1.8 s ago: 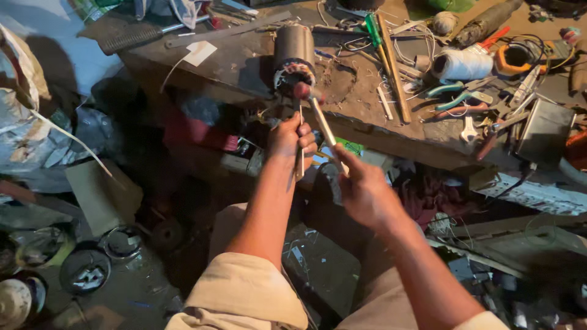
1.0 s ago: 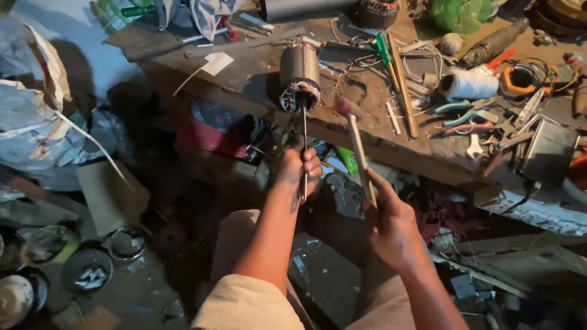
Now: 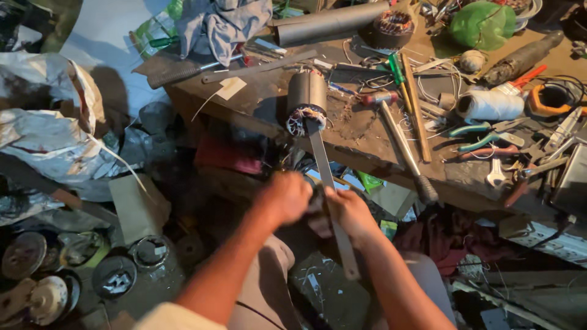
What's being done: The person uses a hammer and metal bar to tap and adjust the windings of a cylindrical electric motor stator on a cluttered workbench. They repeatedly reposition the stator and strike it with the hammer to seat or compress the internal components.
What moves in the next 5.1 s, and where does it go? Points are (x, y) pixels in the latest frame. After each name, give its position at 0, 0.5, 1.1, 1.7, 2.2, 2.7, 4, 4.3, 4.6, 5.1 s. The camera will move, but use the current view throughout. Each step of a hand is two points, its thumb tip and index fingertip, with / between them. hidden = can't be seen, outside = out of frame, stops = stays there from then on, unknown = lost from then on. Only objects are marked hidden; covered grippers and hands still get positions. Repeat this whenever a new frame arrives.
cylindrical steel motor stator: (307, 101) (327, 90) (342, 101) (352, 102) (340, 103) (318, 92) stops
red-tipped mallet hammer: (400, 142) (400, 142) (400, 142) (400, 142) (400, 142) (400, 142) (392, 148) (356, 180) (374, 163) (372, 154)
flat steel ruler bar: (332, 200) (347, 250) (342, 264) (344, 255) (354, 249) (378, 223) (334, 178) (328, 190) (326, 178) (324, 179)
left hand: (308, 187)/(302, 187) (316, 96)/(327, 81) (338, 113)/(339, 88) (332, 119)/(360, 91) (324, 128)/(345, 94) (383, 234)/(368, 223) (338, 182)/(344, 191) (330, 180)/(336, 189) (324, 176)/(331, 184) (323, 180)/(329, 188)
right hand: (331, 190)/(321, 203) (347, 258)/(341, 273) (340, 269)/(334, 280) (343, 263)/(337, 273) (352, 255)/(346, 265) (378, 219)/(368, 228) (399, 197)/(404, 164) (372, 226)/(374, 192) (381, 221)/(386, 189) (379, 214)/(385, 182)

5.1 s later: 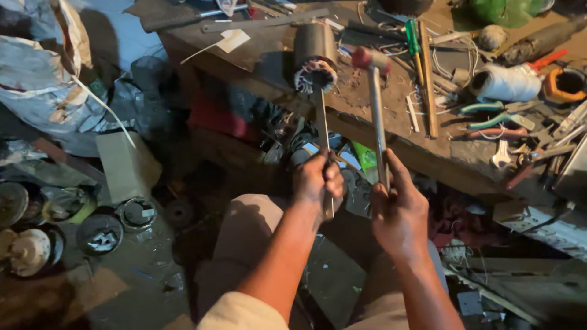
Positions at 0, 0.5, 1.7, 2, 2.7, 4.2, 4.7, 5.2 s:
red-tipped mallet hammer: (378, 124) (386, 143) (350, 108) (350, 105) (411, 148) (387, 144) (412, 109) (414, 114)
flat steel ruler bar: (325, 151) (329, 161) (334, 136) (335, 123) (338, 151) (341, 150) (347, 153) (370, 216)
left hand: (324, 152)/(329, 160) (331, 166)/(340, 180) (327, 126)/(335, 138) (332, 122)/(337, 136) (340, 135)/(344, 151) (337, 135)/(341, 147) (345, 136)/(348, 151) (354, 248)/(352, 244)
right hand: (380, 187)/(390, 154) (382, 201)/(394, 170) (364, 178)/(355, 137) (365, 183)/(350, 140) (413, 200)/(419, 170) (397, 201)/(399, 171) (423, 149)/(426, 121) (368, 209)/(356, 209)

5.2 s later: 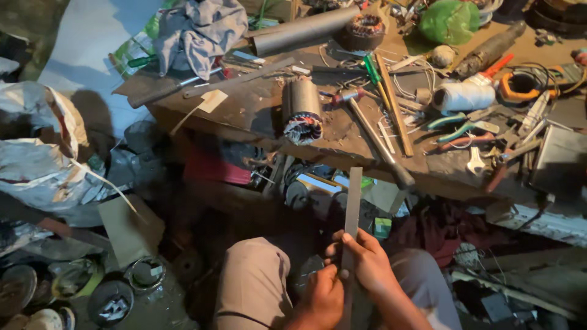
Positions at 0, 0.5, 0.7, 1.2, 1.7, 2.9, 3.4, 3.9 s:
cylindrical steel motor stator: (302, 110) (302, 110) (312, 112) (330, 119) (332, 112) (301, 114) (301, 117) (311, 105)
flat steel ruler bar: (349, 243) (353, 261) (348, 255) (340, 260) (345, 272) (337, 265) (331, 272) (333, 265)
left hand: (341, 277)/(340, 272) (318, 160)/(308, 148) (302, 131)/(314, 103) (331, 108)/(335, 96) (335, 102)/(337, 93) (317, 93)/(303, 89) (311, 127)/(312, 97) (330, 130)/(319, 81)
right hand: (346, 236)/(336, 238) (350, 256)/(343, 262) (344, 252)/(338, 259) (337, 260)/(338, 262) (341, 273)/(337, 270) (336, 270)/(331, 274) stops

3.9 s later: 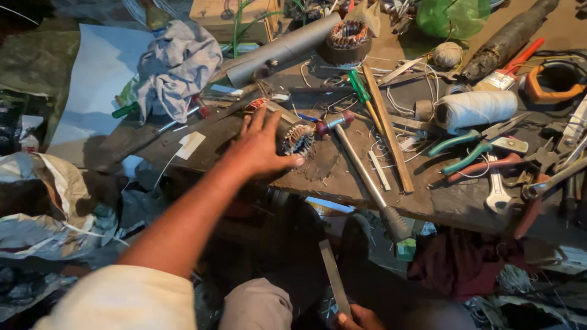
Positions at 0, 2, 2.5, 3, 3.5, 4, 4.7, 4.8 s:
cylindrical steel motor stator: (283, 131) (269, 137) stops
flat steel ruler bar: (342, 303) (330, 284) (321, 278) (233, 174) (192, 192) (196, 188) (187, 187) (190, 188)
left hand: (301, 166)/(280, 106) (277, 50)/(259, 39) (264, 239)/(266, 224) (309, 218)/(310, 224) (289, 258)/(293, 249) (336, 273)/(334, 273) (260, 187)/(226, 164) (259, 177)/(231, 149)
right hand: (343, 315)/(340, 316) (350, 295)/(351, 293) (337, 264)/(336, 262) (252, 145)/(271, 130) (256, 178)/(254, 152) (260, 175)/(256, 154) (253, 176)/(250, 151) (253, 172)/(250, 155)

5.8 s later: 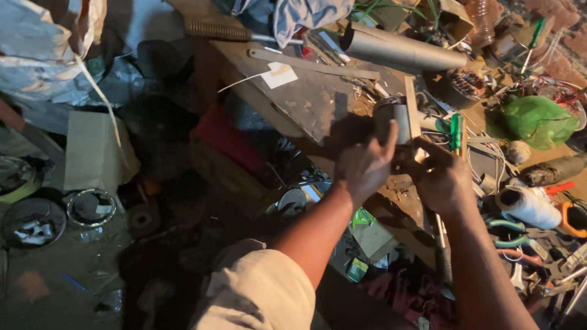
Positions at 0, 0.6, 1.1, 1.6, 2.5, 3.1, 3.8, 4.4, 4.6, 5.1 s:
cylindrical steel motor stator: (393, 130) (386, 131) (374, 122) (362, 128) (375, 125) (376, 124) (359, 128) (352, 127) (348, 123) (343, 119)
red-tipped mallet hammer: (439, 218) (439, 218) (437, 192) (459, 175) (501, 84) (487, 111) (447, 143) (456, 149) (432, 150) (436, 129)
flat steel ruler bar: (417, 147) (490, 184) (501, 185) stops
left hand: (380, 159)/(391, 122) (376, 162)/(370, 116) (366, 133)/(362, 101) (391, 137)/(370, 102) (390, 145)/(376, 108) (394, 146)/(392, 98) (391, 141)/(390, 96) (382, 128)/(375, 95) (384, 123)/(372, 97) (376, 116)/(359, 96)
right hand: (406, 161)/(416, 141) (480, 189)/(498, 174) (432, 185)/(449, 181) (449, 180)/(456, 177) (488, 106)/(482, 83) (467, 148)/(472, 109) (446, 159)/(456, 132) (439, 167)/(457, 139) (424, 172)/(439, 142) (423, 150)/(435, 125)

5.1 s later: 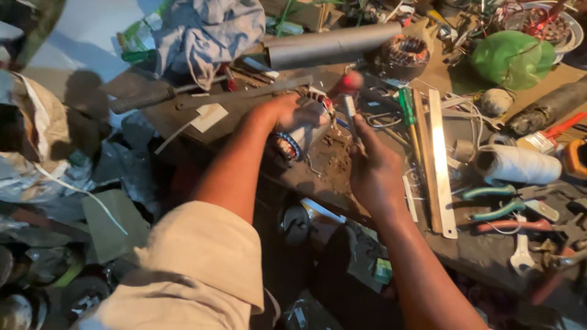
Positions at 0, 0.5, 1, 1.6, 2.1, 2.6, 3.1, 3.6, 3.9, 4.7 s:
cylindrical steel motor stator: (303, 127) (306, 126) (302, 122) (310, 144) (308, 144) (307, 140) (294, 134) (305, 137) (313, 135) (312, 141)
red-tipped mallet hammer: (355, 124) (352, 97) (393, 116) (404, 132) (364, 117) (375, 143) (364, 155) (396, 218) (349, 306) (343, 322)
left hand: (320, 119)/(303, 102) (325, 120)/(307, 110) (318, 118)/(300, 89) (320, 156)/(310, 127) (328, 155)/(309, 119) (324, 147)/(312, 112) (312, 135)/(306, 112) (330, 119)/(304, 106) (336, 107)/(308, 99) (291, 179)/(278, 124)
right hand: (354, 149)/(356, 119) (364, 109)/(354, 80) (399, 150)/(395, 111) (406, 159)/(405, 124) (378, 138)/(364, 106) (378, 163)/(380, 127) (362, 180)/(372, 148) (394, 247)/(397, 213) outside/(354, 294) outside/(344, 300)

